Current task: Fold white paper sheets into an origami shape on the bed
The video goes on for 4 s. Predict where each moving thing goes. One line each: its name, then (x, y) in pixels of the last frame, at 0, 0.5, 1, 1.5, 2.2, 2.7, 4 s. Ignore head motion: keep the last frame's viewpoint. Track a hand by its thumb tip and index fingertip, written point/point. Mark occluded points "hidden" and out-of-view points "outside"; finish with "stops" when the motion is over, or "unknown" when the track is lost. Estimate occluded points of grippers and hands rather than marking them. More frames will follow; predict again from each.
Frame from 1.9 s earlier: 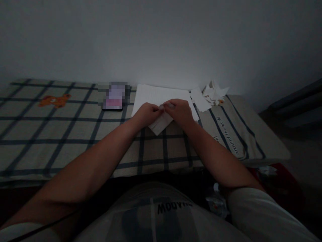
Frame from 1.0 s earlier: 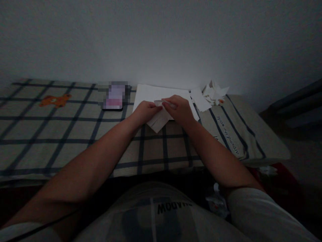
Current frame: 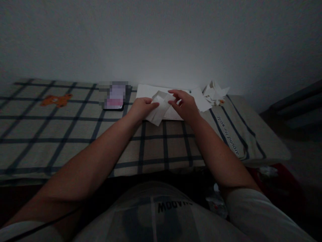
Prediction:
left hand: (159, 105)/(155, 109) (160, 107)/(157, 108) (159, 107)/(157, 106) (159, 105)/(157, 104) (160, 106)/(158, 104) (158, 105)/(158, 103) (156, 99)/(156, 94)
right hand: (170, 102)/(167, 93) (171, 101)/(167, 95) (169, 106)/(168, 100) (168, 106)/(168, 105) (168, 104)/(166, 104) (169, 105)/(166, 106) (164, 102)/(167, 102)

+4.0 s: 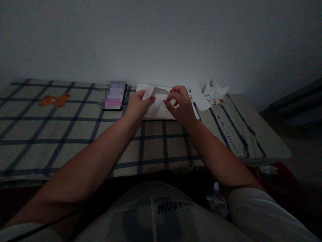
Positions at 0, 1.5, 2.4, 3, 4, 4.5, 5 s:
left hand: (156, 99)/(155, 94) (159, 100)/(158, 98) (160, 98)/(158, 95) (161, 100)/(158, 95) (161, 98)/(159, 95) (157, 95)/(156, 102) unknown
right hand: (164, 102)/(167, 101) (165, 96)/(164, 106) (163, 98)/(163, 107) (163, 97)/(163, 107) (165, 96)/(164, 106) (167, 95)/(167, 106) (167, 97)/(168, 108)

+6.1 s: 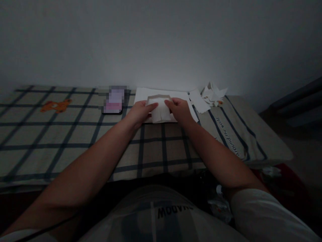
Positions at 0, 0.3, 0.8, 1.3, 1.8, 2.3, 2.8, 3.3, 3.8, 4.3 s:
folded white origami paper: (160, 108) (161, 107) (162, 111) (163, 113) (163, 116) (163, 118) (163, 120) stops
left hand: (159, 104)/(158, 105) (157, 101)/(155, 106) (151, 90)/(157, 100) (159, 106)/(159, 110) (161, 107)/(159, 110) (160, 107)/(157, 110) (161, 109)/(159, 111) stops
right hand: (165, 100)/(166, 106) (167, 99)/(169, 106) (165, 103)/(167, 108) (164, 103)/(165, 109) (166, 104)/(167, 110) (163, 100)/(166, 109) (161, 106)/(164, 111) stops

